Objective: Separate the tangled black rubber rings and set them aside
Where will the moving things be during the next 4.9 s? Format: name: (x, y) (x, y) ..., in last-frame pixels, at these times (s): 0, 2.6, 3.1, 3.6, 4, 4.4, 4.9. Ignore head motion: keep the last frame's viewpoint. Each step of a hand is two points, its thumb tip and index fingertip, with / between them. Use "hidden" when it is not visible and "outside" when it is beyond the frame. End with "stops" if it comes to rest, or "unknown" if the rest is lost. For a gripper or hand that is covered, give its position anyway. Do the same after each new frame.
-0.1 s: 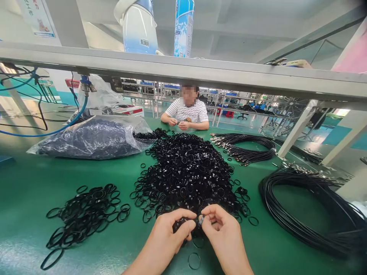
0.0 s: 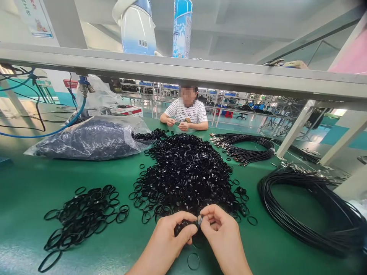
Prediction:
bunch of tangled black rubber rings: (183, 228) hidden (174, 225) (173, 228) (176, 227) (181, 223) (180, 225)

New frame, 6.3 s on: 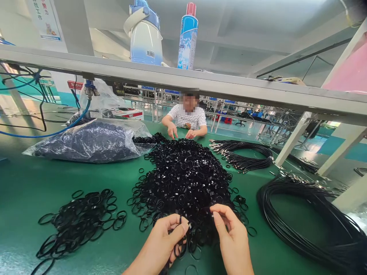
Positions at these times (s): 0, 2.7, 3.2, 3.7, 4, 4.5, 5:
bunch of tangled black rubber rings: (178, 236) hidden hidden (166, 232) (167, 248) (177, 248) (172, 248)

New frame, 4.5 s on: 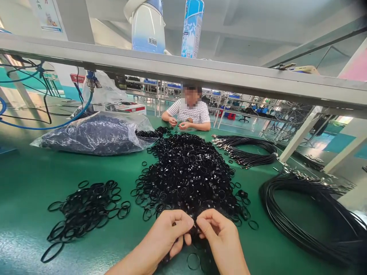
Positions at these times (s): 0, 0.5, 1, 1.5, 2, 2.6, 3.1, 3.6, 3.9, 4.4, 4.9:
bunch of tangled black rubber rings: (179, 238) (174, 237) (175, 239) (179, 232) (181, 230) (182, 229) (181, 231) (176, 236) (169, 241) (180, 231) (181, 233)
left hand: (196, 215)/(192, 237) (188, 206)/(184, 229) (191, 209)/(188, 229) (198, 224)/(192, 233) (190, 217)/(187, 225) (194, 212)/(189, 233) (195, 215)/(188, 231) (189, 209)/(191, 214) (184, 205)/(190, 208) (186, 208)/(195, 210) (193, 215)/(195, 221)
right hand: (198, 218)/(197, 227) (205, 213)/(202, 214) (202, 216)/(200, 213) (197, 219)/(198, 216) (195, 228)/(193, 222) (199, 220)/(194, 214) (199, 222)/(197, 228) (215, 209)/(210, 203) (182, 241)/(179, 228) (193, 227)/(184, 223) (200, 218)/(198, 208)

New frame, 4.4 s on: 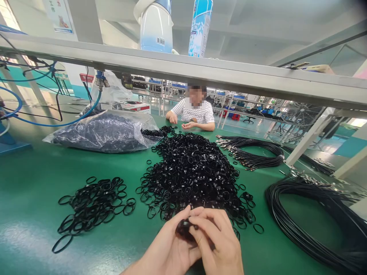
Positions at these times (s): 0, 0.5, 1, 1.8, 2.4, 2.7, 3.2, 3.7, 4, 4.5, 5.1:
black rubber ring: hidden hidden hidden (209, 227) (211, 230) (222, 223) (214, 229) (212, 228) (212, 228) (211, 228) (208, 231)
black rubber ring: hidden hidden hidden (195, 222) (194, 229) (192, 225) (194, 226) (191, 225) (194, 225) (195, 234) (193, 230)
left hand: (191, 207)/(200, 209) (198, 215)/(199, 220) (191, 204)/(194, 212) (196, 209)/(199, 231) (207, 223)/(199, 234) (203, 218)/(196, 231) (205, 219)/(201, 227) (202, 218)/(199, 231) (201, 224)/(200, 227) (207, 229)/(201, 232) (198, 228)/(198, 234)
right hand: (198, 226)/(189, 222) (205, 218)/(203, 208) (218, 220)/(208, 205) (205, 221)/(199, 224) (206, 219)/(202, 215) (213, 212)/(209, 207) (204, 218)/(201, 216) (205, 220)/(201, 218) (206, 217)/(204, 218) (205, 218)/(206, 223) (205, 226)/(196, 232)

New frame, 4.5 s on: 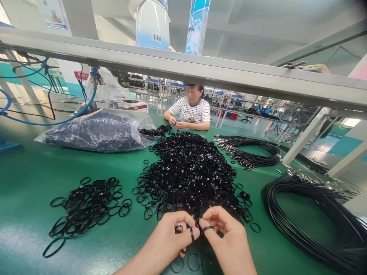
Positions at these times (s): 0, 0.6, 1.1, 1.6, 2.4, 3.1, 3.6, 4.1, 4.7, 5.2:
bunch of tangled black rubber rings: (180, 231) (180, 231) (181, 232) (178, 229) (179, 231) (178, 246) (194, 248) (198, 249) (197, 236) (201, 227)
black rubber ring: (208, 228) (205, 232) (201, 238) (208, 228) (199, 246) (201, 246) (200, 262) (197, 264) (209, 234) (215, 224)
black rubber ring: (192, 235) (189, 231) (190, 231) (188, 229) (185, 226) hidden hidden hidden hidden hidden
left hand: (204, 230)/(198, 233) (194, 229)/(195, 234) (189, 231)/(195, 237) (183, 220)/(188, 224) (195, 219)/(198, 216) (188, 205)/(204, 228) (180, 199)/(185, 205) (184, 202)/(186, 208) (198, 224)/(200, 227) (186, 201)/(193, 219)
right hand: (202, 219)/(203, 223) (202, 227)/(193, 233) (202, 230)/(198, 234) (212, 224)/(210, 227) (197, 233)/(192, 230) (194, 238)/(186, 232) (205, 252)/(192, 248) (200, 257)/(194, 257) (200, 227)/(201, 232) (213, 217)/(209, 222)

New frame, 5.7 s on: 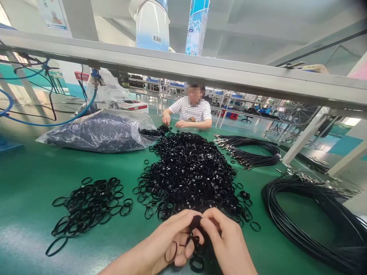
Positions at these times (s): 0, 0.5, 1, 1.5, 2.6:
bunch of tangled black rubber rings: (198, 233) (199, 225) (198, 225) (197, 227) (188, 223)
left hand: (194, 212)/(204, 221) (195, 212)/(193, 230) (192, 212)/(197, 209) (196, 218)/(200, 217) (182, 212)/(191, 204)
right hand: (202, 220)/(200, 232) (207, 212)/(205, 211) (208, 214)/(203, 209) (205, 218)/(197, 216) (194, 234)/(184, 235)

